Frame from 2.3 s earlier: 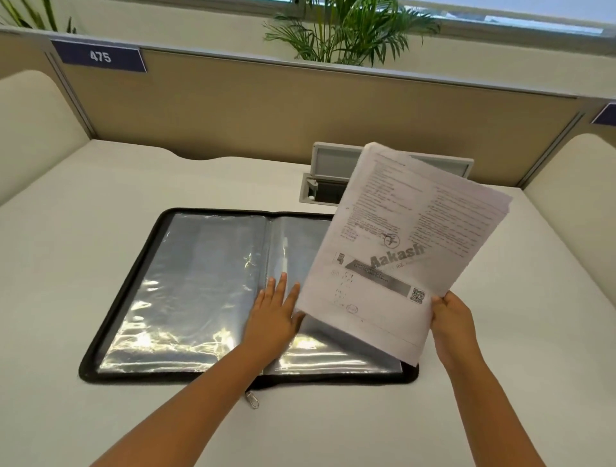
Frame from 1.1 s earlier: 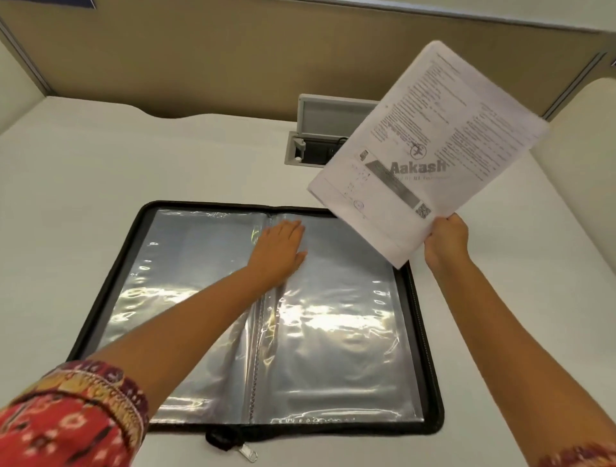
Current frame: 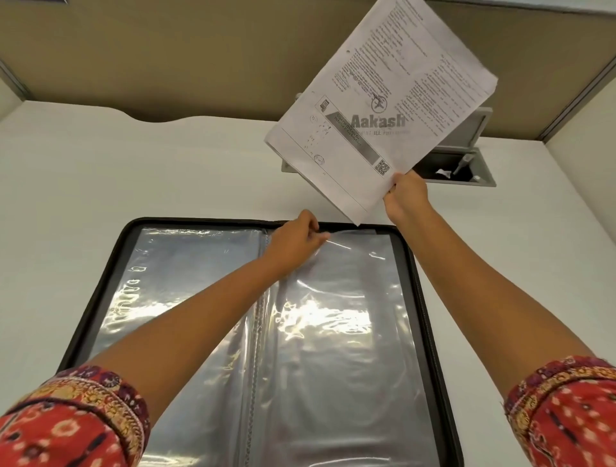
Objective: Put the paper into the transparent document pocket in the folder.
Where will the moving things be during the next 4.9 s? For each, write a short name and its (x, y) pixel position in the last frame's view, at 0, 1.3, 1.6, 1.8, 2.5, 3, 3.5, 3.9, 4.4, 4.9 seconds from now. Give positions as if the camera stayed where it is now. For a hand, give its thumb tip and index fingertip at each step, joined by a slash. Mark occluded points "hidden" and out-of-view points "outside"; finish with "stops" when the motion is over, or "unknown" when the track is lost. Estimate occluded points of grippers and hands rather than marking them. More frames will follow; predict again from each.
printed paper sheets: (382, 104) (392, 114) (375, 105) (358, 116) (365, 152) (355, 163) (351, 174) (348, 173) (354, 158) (337, 172)
left hand: (327, 232)/(316, 231) (328, 233)/(331, 232) (329, 235)/(332, 234) (326, 234)/(329, 233) (281, 233)/(281, 230) (285, 228)/(287, 229) (278, 229)/(286, 230) (278, 224)/(281, 227) (285, 227)/(286, 226) (286, 228)/(285, 225)
right hand: (388, 181)/(388, 163) (391, 188)/(392, 170) (381, 174)/(382, 159) (374, 183)/(372, 167) (394, 206)/(385, 195) (391, 207)/(386, 194) (387, 212)/(382, 204) (387, 210)/(382, 199) (389, 202)/(385, 188) (383, 207)/(376, 194)

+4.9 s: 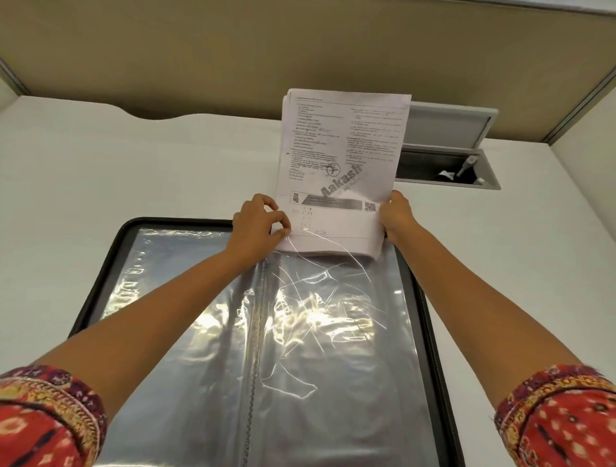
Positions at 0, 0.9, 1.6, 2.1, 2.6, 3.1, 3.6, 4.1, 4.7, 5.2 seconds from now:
printed paper sheets: (339, 173) (334, 193) (338, 187) (335, 190) (331, 230) (337, 283) (340, 313) (337, 268) (340, 292) (336, 292)
maroon zip folder with clear pockets: (260, 343) (261, 340) (261, 340) (261, 340) (261, 340) (258, 345) (262, 357) (269, 312) stops
left hand: (287, 230)/(286, 227) (279, 205)/(279, 194) (287, 175)/(286, 171) (290, 188)/(283, 181) (322, 366)/(312, 312) (327, 370)/(317, 316) (332, 373)/(324, 321) (335, 316)/(326, 275) (337, 319)/(328, 278) (234, 287)/(223, 258)
right hand: (386, 209)/(379, 196) (379, 215)/(371, 196) (384, 142)/(394, 141) (376, 111)/(358, 115) (361, 147)/(339, 147) (368, 204)/(345, 201) (354, 230)/(349, 227) (347, 200)/(338, 191) (340, 210)/(339, 210) (334, 213)/(339, 208)

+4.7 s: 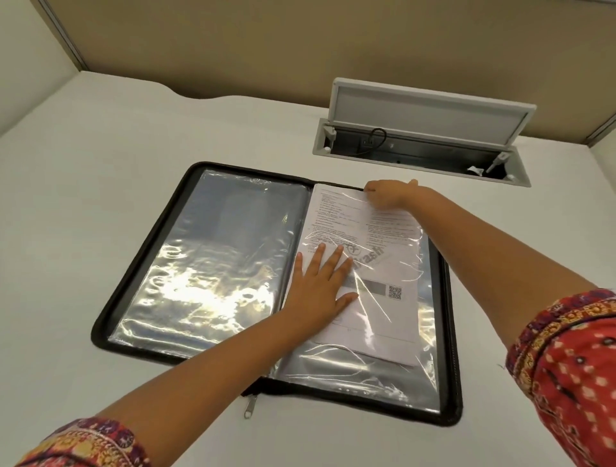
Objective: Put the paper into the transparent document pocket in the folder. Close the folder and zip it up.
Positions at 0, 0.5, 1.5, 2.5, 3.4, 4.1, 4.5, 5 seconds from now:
printed paper sheets: (359, 270) (355, 270) (351, 301) (356, 318) stops
maroon zip folder with clear pockets: (291, 281) (291, 281) (291, 281) (291, 281) (291, 281) (281, 290) (309, 300) (352, 294)
left hand: (355, 291)/(350, 254) (262, 254)/(253, 227) (262, 256)/(254, 230) (260, 259)/(252, 233) (172, 278)/(149, 249) (70, 199)/(111, 206) (190, 236)/(225, 243) (255, 320)/(268, 316)
right hand: (366, 193)/(364, 194) (360, 196)/(364, 192) (366, 197)/(363, 204) (395, 328)/(405, 301) (389, 342)/(392, 319) (389, 343)/(393, 320) (416, 328)/(425, 310) (521, 329)/(461, 305)

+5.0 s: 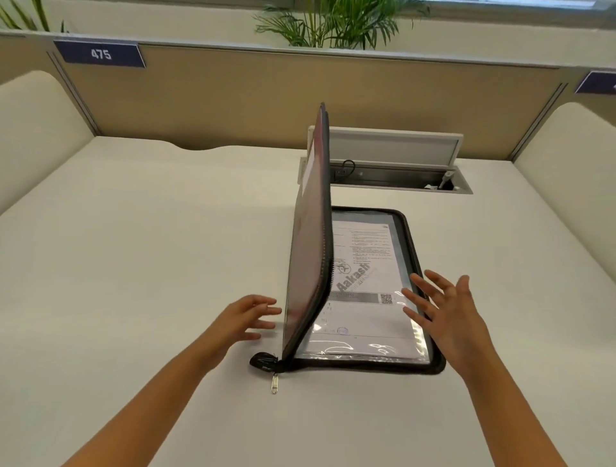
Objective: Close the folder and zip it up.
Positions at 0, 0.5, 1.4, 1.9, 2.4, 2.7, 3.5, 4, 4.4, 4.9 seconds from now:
maroon zip folder with clear pockets: (342, 274) (369, 276) (364, 283) (357, 267) (355, 268) (355, 269) (354, 268) (349, 267) (347, 266) (352, 265)
left hand: (267, 304)/(277, 301) (265, 338)/(274, 326) (278, 359)/(267, 366) (273, 330)/(264, 342) (279, 345)/(270, 349) (281, 346)/(280, 348) (268, 333)/(274, 334) (254, 322)/(261, 321) (256, 322)/(255, 313) (306, 336)/(302, 290)
right hand: (463, 273)/(423, 269) (480, 284)/(433, 282) (284, 385)/(302, 387) (291, 339)/(303, 349) (266, 365)/(286, 360) (281, 356)/(294, 365) (298, 350)/(317, 368) (367, 348)/(384, 372) (415, 353)/(432, 377) (411, 351)/(423, 369)

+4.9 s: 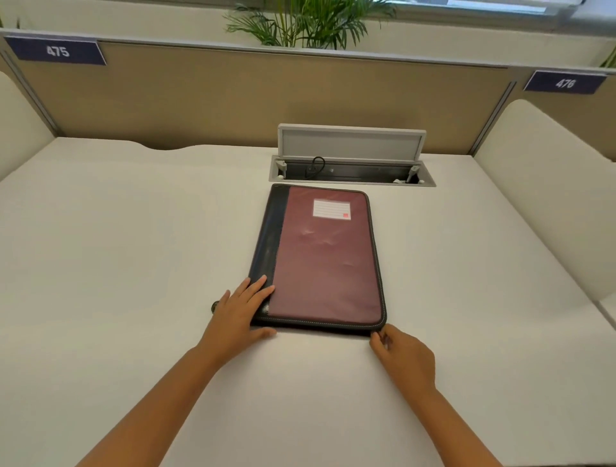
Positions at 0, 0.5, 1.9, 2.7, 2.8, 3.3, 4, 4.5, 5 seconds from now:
maroon zip folder with clear pockets: (320, 256) (316, 257) (308, 256) (307, 255) (307, 256) (311, 278) (313, 277) (314, 279) (313, 271)
left hand: (276, 327)/(271, 283) (273, 317)/(275, 301) (262, 322)/(278, 312) (265, 284)/(257, 257) (266, 267)/(253, 243) (269, 277)/(250, 256) stops
right hand: (376, 335)/(386, 350) (379, 337)/(384, 343) (373, 260)/(375, 263) (368, 246)/(367, 249) (369, 246)/(367, 249) (376, 277)/(377, 282) (370, 234)/(375, 238) (355, 199)/(354, 200) (291, 192)/(292, 189)

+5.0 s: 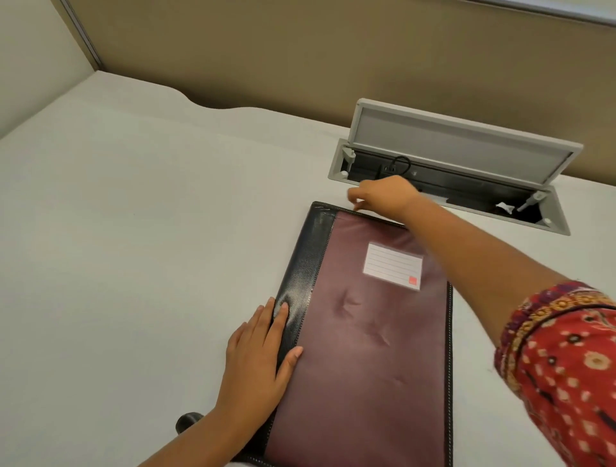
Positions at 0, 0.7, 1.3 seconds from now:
right hand: (356, 205)/(358, 200) (379, 309)/(377, 285) (364, 424)/(388, 377)

